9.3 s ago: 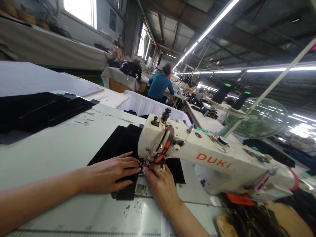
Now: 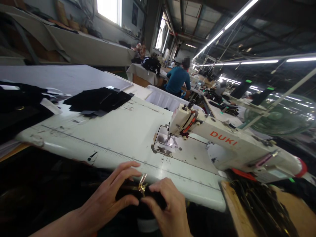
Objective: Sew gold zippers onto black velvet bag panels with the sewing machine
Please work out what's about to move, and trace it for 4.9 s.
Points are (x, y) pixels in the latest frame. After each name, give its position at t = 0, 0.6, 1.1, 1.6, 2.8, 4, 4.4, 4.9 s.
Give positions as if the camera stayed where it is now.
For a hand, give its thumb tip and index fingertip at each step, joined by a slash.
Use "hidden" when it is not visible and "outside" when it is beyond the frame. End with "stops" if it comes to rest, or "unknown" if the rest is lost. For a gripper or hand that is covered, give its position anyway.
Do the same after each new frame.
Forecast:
black velvet bag panel with gold zipper: (133, 194) (140, 204) (143, 209) (148, 205) (143, 201) (147, 177) (145, 189) (136, 204)
white label strip: (147, 226) (153, 228) (158, 231) (160, 222) (158, 212) hidden hidden (151, 176)
left hand: (136, 193)/(138, 178) (137, 194)/(142, 192) (137, 198)/(144, 201) (142, 197)/(144, 196) (136, 194)/(139, 191) (152, 181)/(149, 174) (143, 183)/(156, 146) (145, 171)/(141, 175)
right hand: (145, 195)/(149, 194) (159, 196)/(161, 191) (158, 200)/(156, 196) (167, 195)/(165, 191) (160, 181)/(157, 184) (156, 181)/(155, 166) (147, 196)/(159, 163) (146, 196)/(160, 160)

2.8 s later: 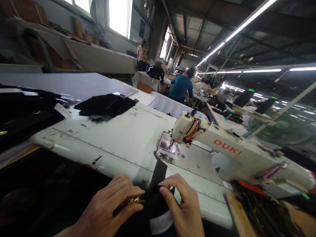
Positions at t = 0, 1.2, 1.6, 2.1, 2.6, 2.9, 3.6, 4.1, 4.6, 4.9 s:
black velvet bag panel with gold zipper: (146, 209) (150, 184) (148, 197) (139, 212) (142, 212) (145, 209) (138, 211) (134, 212) (132, 218) (138, 166)
white label strip: (161, 223) hidden hidden (158, 186) (172, 194) (184, 200) (164, 184) (163, 185) (162, 189) (173, 141)
left hand: (139, 201)/(142, 199) (155, 189)/(152, 181) (146, 190)/(160, 153) (149, 178)/(145, 182) (142, 164)/(143, 169) (141, 151)/(141, 154) (145, 178)/(137, 174) (148, 176)/(134, 180) (148, 181)/(129, 181) (152, 130)/(146, 137)
right hand: (163, 189)/(160, 192) (159, 189)/(158, 173) (150, 205)/(162, 171) (149, 205)/(163, 167) (169, 181)/(170, 186) (179, 167)/(176, 175) (153, 182)/(164, 188) (153, 181)/(160, 190) (154, 185)/(153, 188) (167, 137)/(167, 150)

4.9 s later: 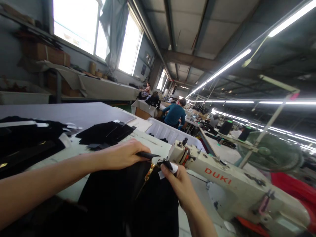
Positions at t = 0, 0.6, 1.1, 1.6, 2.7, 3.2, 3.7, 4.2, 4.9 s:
black velvet bag panel with gold zipper: (136, 197) (137, 182) (137, 180) (138, 175) (134, 181) (136, 181) (135, 183) stops
white label strip: (166, 170) (155, 218) hidden hidden hidden (165, 203) stops
left hand: (150, 161)/(144, 167) (119, 232)/(128, 211) (130, 204)/(137, 198) (132, 187)/(135, 188) (134, 210)/(138, 207) (133, 203)/(136, 207) (134, 206)/(137, 214) (135, 207)/(135, 214) (138, 204)/(138, 211)
right hand: (161, 167)/(162, 179) outside/(149, 202) (146, 208)/(141, 200) (139, 204)/(133, 205) (175, 218)/(165, 202) unknown

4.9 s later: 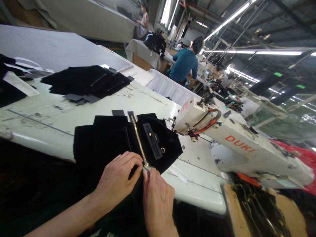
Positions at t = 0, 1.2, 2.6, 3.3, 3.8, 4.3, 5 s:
black velvet bag panel with gold zipper: (134, 144) (130, 143) hidden (148, 159) (170, 142) (167, 135) (168, 135)
sewing machine handwheel: (307, 176) (307, 176) outside (306, 177) stops
right hand: (148, 173)/(147, 179) (150, 169)/(151, 174) (312, 174)/(312, 177) (150, 174)/(151, 156) (180, 142)/(179, 137) (172, 151)/(172, 140) (174, 149)/(171, 141)

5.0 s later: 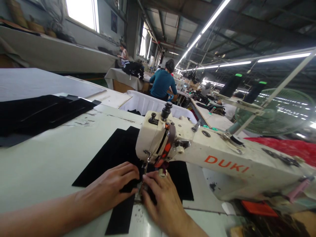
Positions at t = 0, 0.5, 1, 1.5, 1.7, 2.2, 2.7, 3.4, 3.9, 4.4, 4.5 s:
black velvet bag panel with gold zipper: (136, 168) (135, 165) (134, 163) (135, 162) (135, 162) (137, 161) (136, 158) (134, 161) stops
left hand: (136, 185)/(141, 182) (134, 182)/(142, 184) (137, 180)/(141, 183) (135, 183)/(141, 184) (138, 181)/(141, 182) (138, 181)/(140, 183) (138, 179)/(139, 182) (138, 176)/(138, 178) (135, 180)/(142, 183) (131, 187)/(139, 191) (132, 185)/(141, 189)
right hand: (145, 190)/(142, 177) (147, 189)/(141, 178) (147, 181)/(145, 178) (141, 191)/(143, 177) (146, 191)/(145, 176) (151, 181)/(147, 171) (152, 168)/(154, 165) (143, 181)/(141, 179) (143, 180)/(140, 180) (144, 184)/(140, 178) (144, 183)/(140, 178)

